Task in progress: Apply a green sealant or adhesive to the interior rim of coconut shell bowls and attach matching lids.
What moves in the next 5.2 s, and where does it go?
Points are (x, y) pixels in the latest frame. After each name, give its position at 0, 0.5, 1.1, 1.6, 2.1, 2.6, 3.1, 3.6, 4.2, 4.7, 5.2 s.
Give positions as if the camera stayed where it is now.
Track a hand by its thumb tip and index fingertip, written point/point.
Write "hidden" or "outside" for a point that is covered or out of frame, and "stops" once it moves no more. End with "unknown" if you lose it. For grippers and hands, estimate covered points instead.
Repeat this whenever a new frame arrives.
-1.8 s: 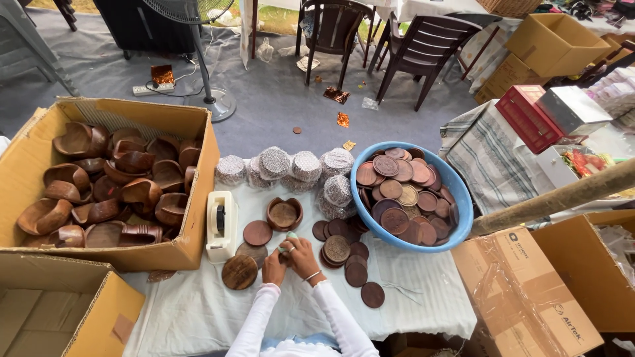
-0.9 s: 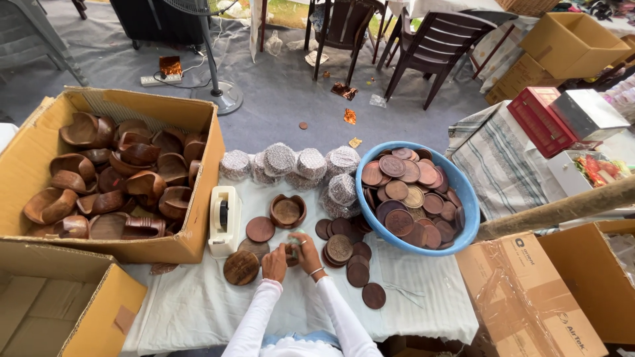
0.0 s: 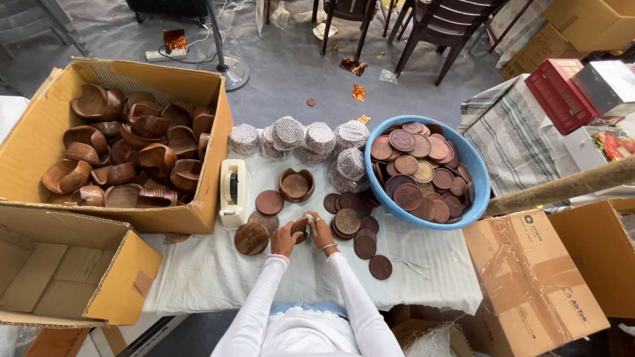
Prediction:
small green pad: (309, 223) (302, 209) (303, 220) (306, 219) (313, 218) (301, 212) (311, 216) (309, 226) (306, 213) (306, 215) (310, 225)
right hand: (308, 220)/(305, 211) (297, 225)/(291, 210) (302, 229)/(295, 216) (305, 226)/(300, 216) (311, 219)/(308, 210) (296, 232)/(289, 218) (312, 219)/(308, 210) (310, 222)/(309, 213) (304, 227)/(295, 213) (308, 233)/(294, 223) (311, 223)/(307, 216)

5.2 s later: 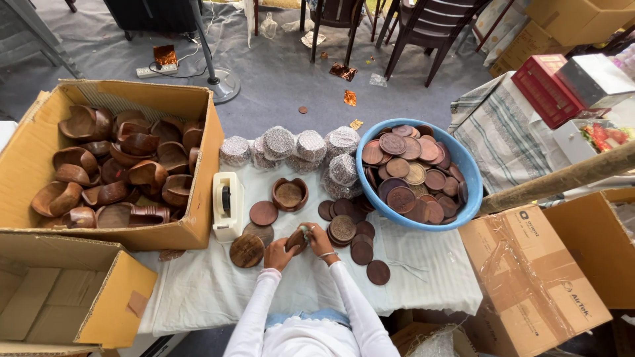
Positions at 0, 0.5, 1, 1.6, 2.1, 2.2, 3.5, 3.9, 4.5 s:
small green pad: (305, 233) (301, 230) (300, 231) (293, 222) (301, 224) (301, 221) (301, 225) (300, 229) (311, 232)
left hand: (299, 245)/(291, 243) (297, 243)/(291, 240) (299, 244)/(292, 240) (301, 247)/(291, 246) (302, 244)/(293, 243) (302, 245)/(293, 242) (298, 243)/(291, 241) (298, 242)/(291, 238) (287, 232)/(286, 231)
right hand: (306, 230)/(301, 224) (304, 234)/(293, 224) (304, 237)/(293, 226) (294, 243)/(283, 235) (302, 230)/(296, 222) (300, 237)/(291, 228) (302, 229)/(297, 219) (302, 231)/(294, 221) (308, 244)/(301, 234)

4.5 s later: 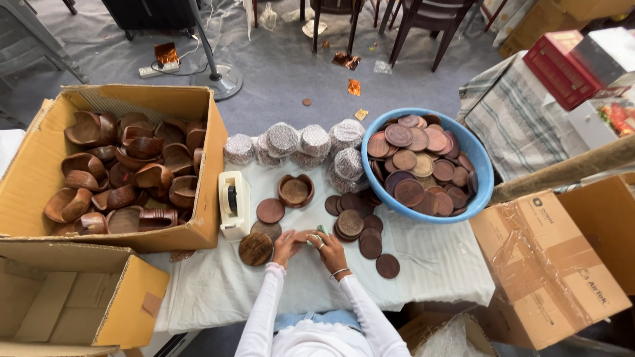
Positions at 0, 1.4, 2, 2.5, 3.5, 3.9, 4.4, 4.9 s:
small green pad: (320, 230) (295, 233) (301, 229) (308, 228) (311, 232) (299, 229) (309, 231) (297, 240)
left hand: (296, 230)/(296, 229) (273, 237)/(291, 236) (272, 237)/(293, 236) (282, 239)/(291, 237) (286, 238)/(291, 236) (286, 238)/(289, 236) stops
right hand: (318, 242)/(311, 233) (291, 253)/(283, 238) (294, 241)/(293, 224) (296, 243)/(292, 226) (300, 242)/(301, 224) (294, 239)/(294, 223) (300, 244)/(297, 227) (293, 257)/(284, 241)

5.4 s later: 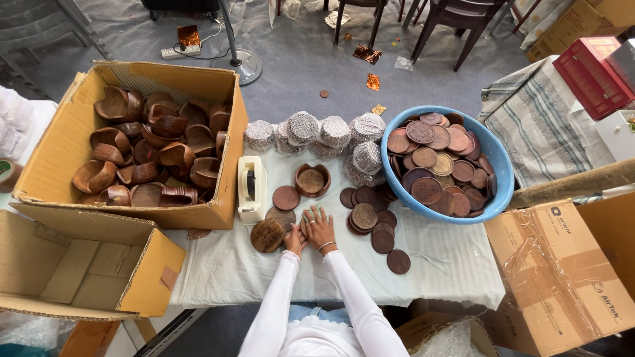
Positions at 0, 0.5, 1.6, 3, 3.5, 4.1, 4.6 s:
left hand: (291, 220)/(303, 219) (283, 219)/(303, 219) (282, 218)/(301, 219) (309, 229)/(308, 225) (316, 231)/(309, 220) (308, 227)/(305, 225) (307, 231)/(306, 219)
right hand: (308, 223)/(306, 208) (314, 242)/(310, 223) (302, 225)/(300, 209) (302, 223)/(295, 211) (324, 209)/(322, 202) (303, 229)/(294, 220) (312, 223)/(306, 206)

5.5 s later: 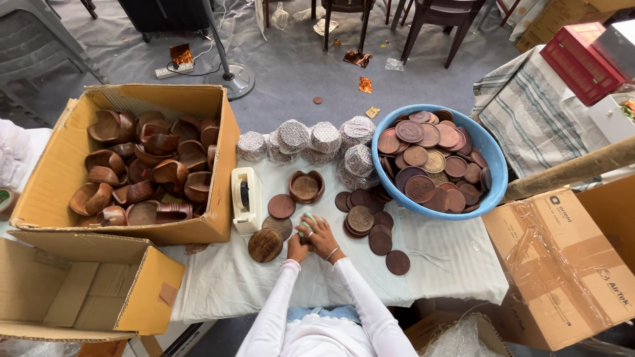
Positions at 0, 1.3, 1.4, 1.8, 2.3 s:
small green pad: (308, 221) (309, 225) (309, 222) (324, 229) (311, 218)
left hand: (310, 239)/(307, 232) (289, 227)/(297, 226) stops
right hand: (303, 242)/(294, 227) (297, 241)/(292, 225) (298, 237)/(293, 223) (307, 237)/(319, 220) (302, 232)/(298, 218)

